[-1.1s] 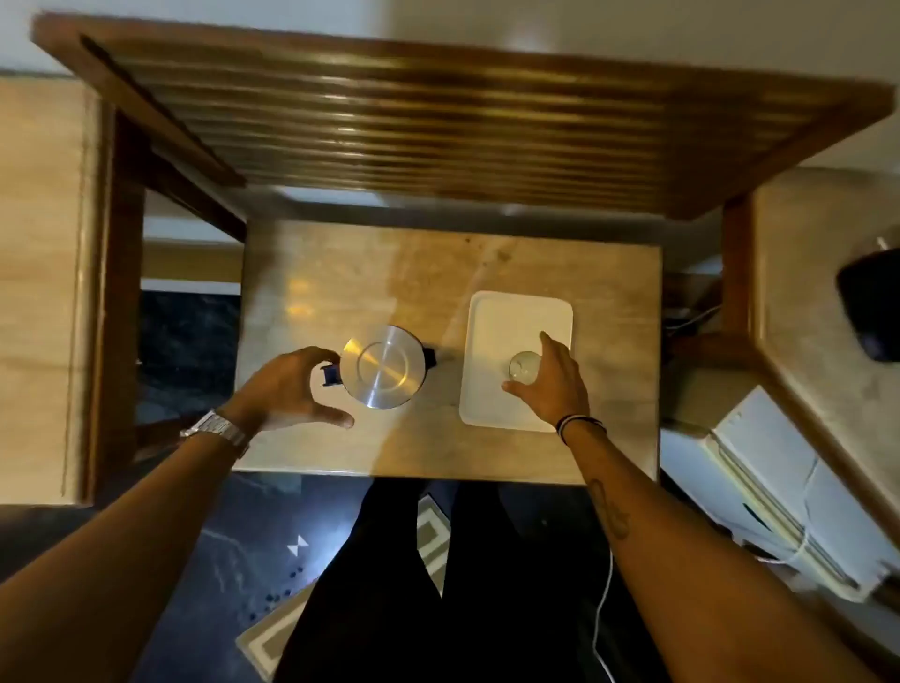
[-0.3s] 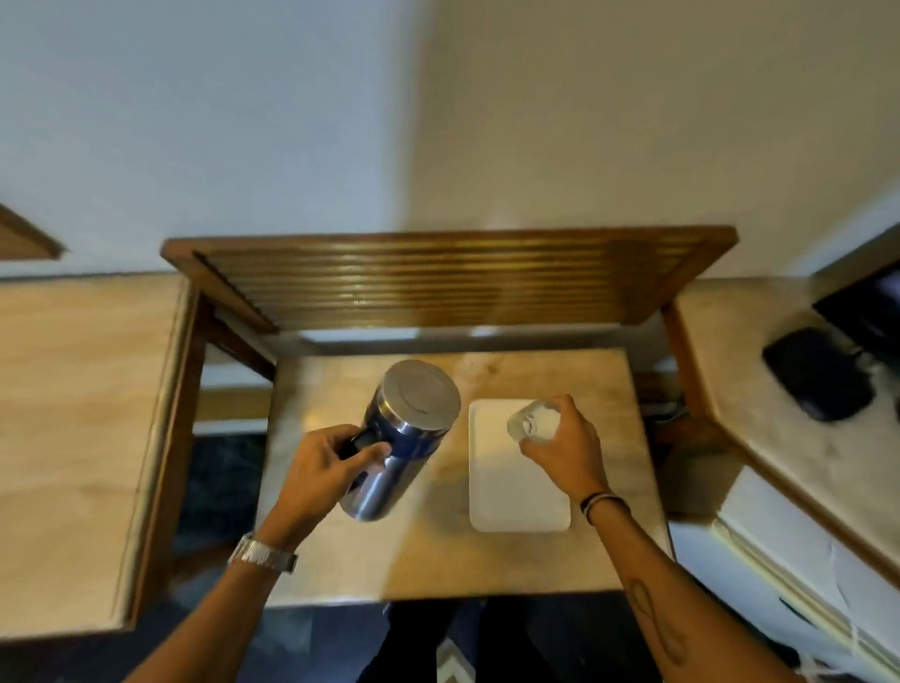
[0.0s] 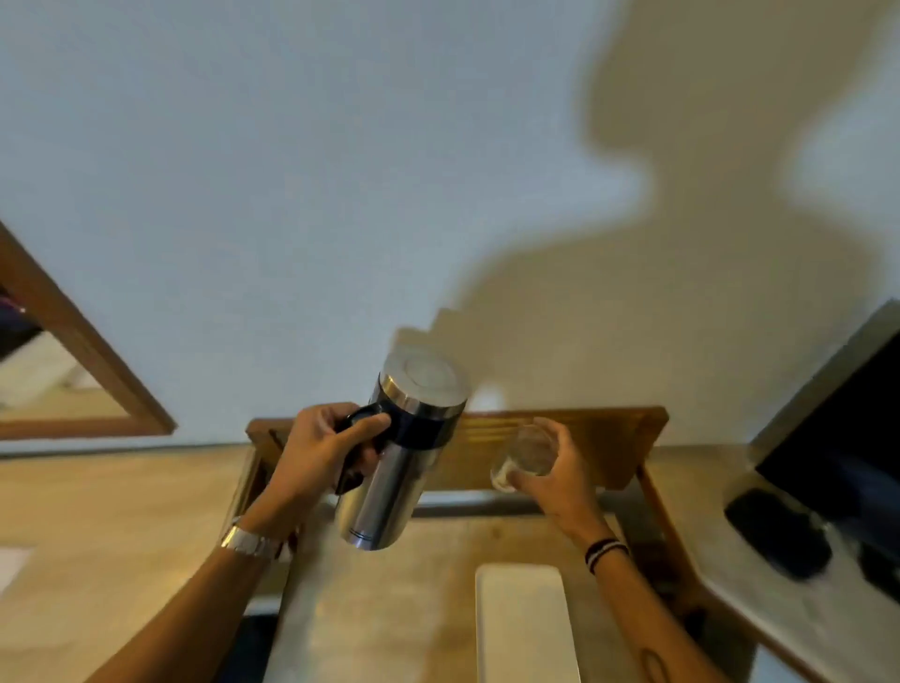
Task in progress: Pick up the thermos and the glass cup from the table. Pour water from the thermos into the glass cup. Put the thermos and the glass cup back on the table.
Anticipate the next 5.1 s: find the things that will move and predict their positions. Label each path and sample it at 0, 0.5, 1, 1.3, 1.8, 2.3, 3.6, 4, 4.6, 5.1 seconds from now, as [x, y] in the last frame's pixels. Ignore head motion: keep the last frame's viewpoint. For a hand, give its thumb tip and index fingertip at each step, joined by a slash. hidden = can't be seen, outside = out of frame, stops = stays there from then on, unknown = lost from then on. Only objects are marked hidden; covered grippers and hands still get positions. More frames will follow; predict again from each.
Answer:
steel thermos with blue band: [399, 451] [351, 55] outside outside outside outside [377, 6] outside [411, 77] [420, 420]
clear glass cup: [523, 458] [612, 99] outside outside outside outside outside outside [644, 8] [529, 405]
left hand: [385, 406]/[372, 439] outside unknown
right hand: [506, 473]/[529, 422] [584, 43]/outside outside outside outside outside outside outside outside [518, 423]/[537, 377]

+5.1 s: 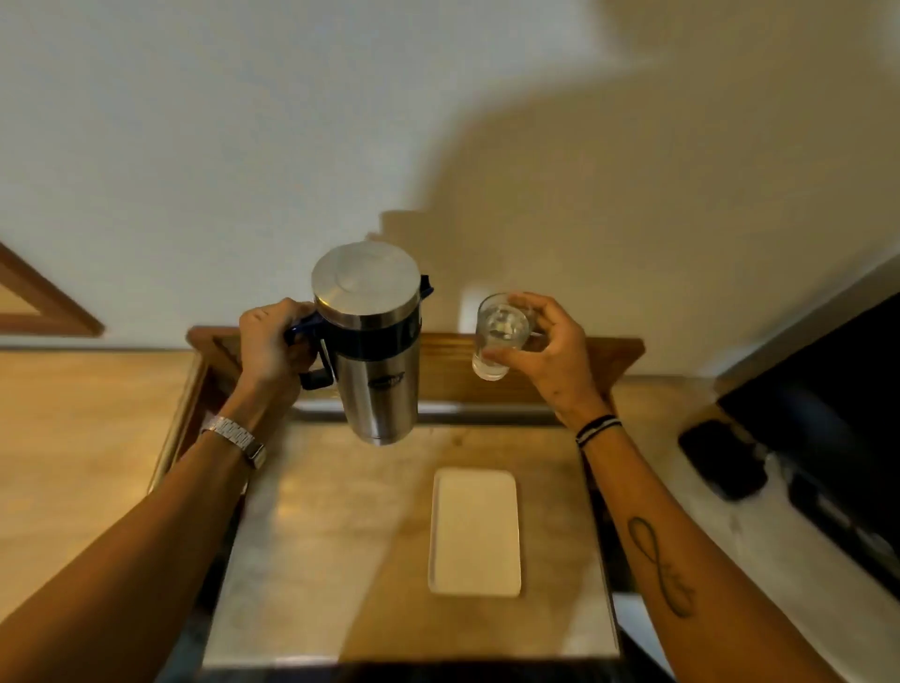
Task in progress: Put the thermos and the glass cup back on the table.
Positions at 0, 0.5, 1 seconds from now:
steel thermos with blue band: [373, 345] [380, 470] [384, 487]
clear glass cup: [499, 337] [476, 493] [473, 516]
left hand: [308, 309]/[297, 334] [343, 468]/[341, 481] [352, 498]/[353, 513]
right hand: [484, 356]/[512, 305] [462, 517]/[476, 481] [463, 537]/[474, 501]

